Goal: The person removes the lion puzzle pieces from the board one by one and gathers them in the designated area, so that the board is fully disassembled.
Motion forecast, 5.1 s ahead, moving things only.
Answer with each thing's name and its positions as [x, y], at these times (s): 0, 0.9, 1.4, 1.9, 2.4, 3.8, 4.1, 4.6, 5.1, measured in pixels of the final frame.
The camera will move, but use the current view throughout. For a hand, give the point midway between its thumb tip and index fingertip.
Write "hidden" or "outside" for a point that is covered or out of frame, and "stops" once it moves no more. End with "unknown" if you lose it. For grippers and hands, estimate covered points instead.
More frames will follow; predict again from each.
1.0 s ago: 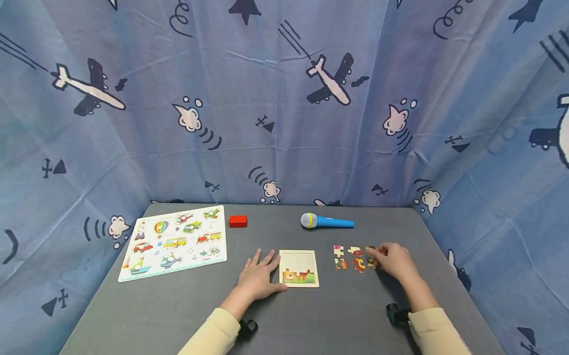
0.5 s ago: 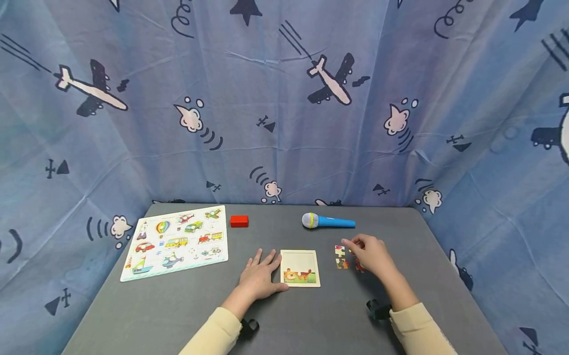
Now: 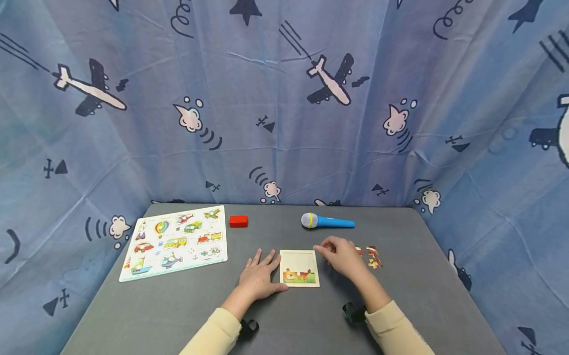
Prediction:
orange and green lion paw corner puzzle piece: [289, 276] [289, 277] [288, 274] [290, 273] [290, 275] [342, 279] stops
right hand: [327, 248] [296, 267] [295, 274] [296, 275] [297, 269] [344, 267] [326, 264] [306, 276] [307, 277]

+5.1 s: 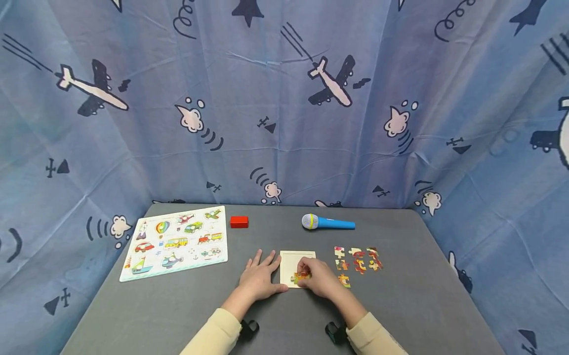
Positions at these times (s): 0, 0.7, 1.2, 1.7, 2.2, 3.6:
orange and green lion body edge puzzle piece: [300, 279] [320, 264] [353, 271] [361, 280] stops
right hand: [308, 278] [330, 260] [365, 266] [374, 277] [376, 278] unknown

